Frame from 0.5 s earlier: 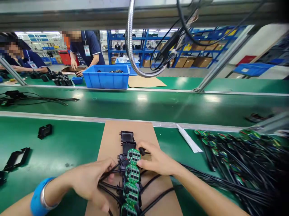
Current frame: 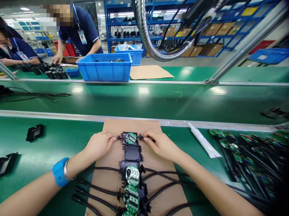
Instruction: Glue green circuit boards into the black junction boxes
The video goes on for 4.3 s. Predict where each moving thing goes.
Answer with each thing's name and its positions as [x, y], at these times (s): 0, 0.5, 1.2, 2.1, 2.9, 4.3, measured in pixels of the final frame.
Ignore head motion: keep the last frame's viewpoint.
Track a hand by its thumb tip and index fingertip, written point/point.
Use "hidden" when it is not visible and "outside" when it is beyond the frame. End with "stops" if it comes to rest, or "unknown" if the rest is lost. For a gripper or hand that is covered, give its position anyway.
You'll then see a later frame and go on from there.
round green circuit board with black cables: [132, 175] [132, 178] [132, 151] stops
round green circuit board with black cables: [131, 198] [131, 198] [131, 198] [132, 174] stops
round green circuit board with black cables: outside outside outside outside [141, 215] [134, 199]
left hand: [114, 137]/[112, 141] [114, 175]/[118, 176] [117, 173]/[121, 169] [113, 178]/[118, 173] [118, 201]/[124, 198] outside
right hand: [146, 137]/[145, 140] [137, 187]/[138, 184] [143, 169]/[139, 160] [145, 181]/[141, 173] [157, 208]/[154, 206] [183, 208]/[181, 211]

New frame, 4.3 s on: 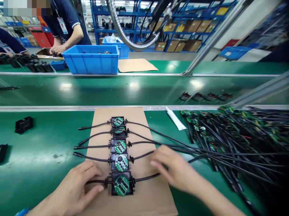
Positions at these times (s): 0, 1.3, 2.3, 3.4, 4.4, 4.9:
round green circuit board with black cables: [121, 186] hidden hidden hidden [129, 189] [129, 189]
white glue tube: [176, 119] [122, 102] [117, 107] [120, 105] [120, 115] [118, 113]
left hand: [99, 185]/[101, 181] [120, 143]/[124, 133] [122, 149]/[124, 135] [121, 151]/[123, 137] stops
right hand: [156, 160]/[155, 163] [120, 92]/[119, 98] [114, 98]/[117, 107] [117, 95]/[121, 104] [115, 107]/[120, 118] [114, 105]/[118, 115]

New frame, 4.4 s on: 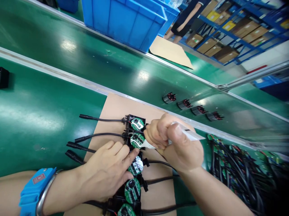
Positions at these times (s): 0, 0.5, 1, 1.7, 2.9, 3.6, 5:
white glue tube: [172, 138] [166, 130] [192, 179] [177, 193] outside outside outside
left hand: [134, 174]/[139, 149] [133, 173]/[139, 150] [128, 198]/[133, 178] [121, 199]/[131, 176] outside/[124, 207] outside/[126, 206] outside
right hand: [176, 122]/[169, 142] [170, 113]/[163, 131] [242, 174]/[202, 188] [198, 193]/[178, 205] unknown

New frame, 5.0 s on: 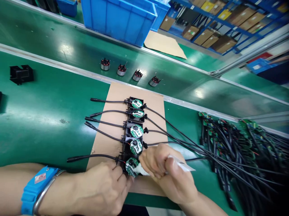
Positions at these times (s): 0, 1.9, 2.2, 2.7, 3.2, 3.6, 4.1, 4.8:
round green circuit board with black cables: [133, 167] [133, 167] [133, 167] [133, 167] [138, 169] [132, 163] [130, 162] [134, 161]
white glue tube: [163, 169] [161, 160] [179, 109] [187, 113] stops
left hand: [123, 191]/[133, 180] [194, 181]/[168, 162] [187, 158]/[176, 145] [111, 161]/[115, 161] [118, 169]/[119, 171] [116, 163]/[118, 164] [120, 164]/[123, 166] [126, 175]/[136, 169]
right hand: [172, 159]/[164, 172] outside/[202, 202] [185, 118]/[187, 113] [165, 160]/[164, 158] [166, 190]/[156, 191] [147, 178]/[137, 170] [142, 178]/[130, 160] [151, 180]/[140, 168]

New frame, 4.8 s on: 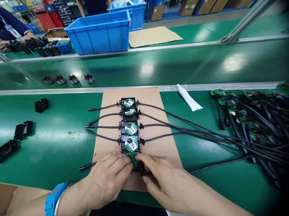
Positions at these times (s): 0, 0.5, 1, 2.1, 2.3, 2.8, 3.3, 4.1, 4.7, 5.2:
left hand: [123, 173]/[133, 166] [123, 174]/[133, 171] [126, 181]/[139, 166] [114, 145]/[119, 146] [118, 142]/[121, 143] [116, 140]/[120, 141] [111, 146]/[116, 146] [123, 151]/[131, 149] [124, 158]/[136, 146] [122, 155]/[133, 148]
right hand: [150, 176]/[138, 165] [149, 165]/[150, 174] [151, 166]/[146, 169] [152, 156]/[154, 164] [144, 151]/[145, 159] [137, 151]/[130, 142] [136, 152]/[129, 142] [145, 151]/[144, 156] [144, 146]/[140, 151] [145, 146]/[144, 153]

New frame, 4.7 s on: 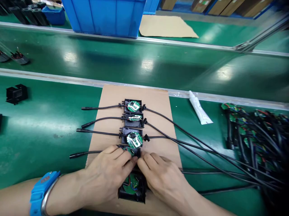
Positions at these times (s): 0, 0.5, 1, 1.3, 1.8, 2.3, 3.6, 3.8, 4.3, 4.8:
round green circuit board with black cables: [132, 152] [130, 153] [130, 153] [129, 153] [129, 154] [130, 161] stops
black junction box: [131, 156] [131, 157] [131, 158] [130, 157] [130, 157] [132, 162] stops
left hand: [123, 175]/[137, 161] [120, 171]/[134, 164] [122, 174]/[137, 161] [125, 177]/[138, 162] [122, 174]/[138, 159] [111, 157]/[121, 153] [119, 138]/[120, 139] [120, 137]/[121, 137] [120, 137]/[122, 137] [118, 139]/[123, 139]
right hand: [147, 164]/[142, 168] [148, 163]/[146, 171] [147, 162]/[145, 168] [147, 159]/[143, 166] [147, 160]/[142, 161] [150, 170]/[142, 165] [153, 152]/[153, 160] [149, 151]/[149, 157] [141, 151]/[134, 140] [139, 150]/[132, 138]

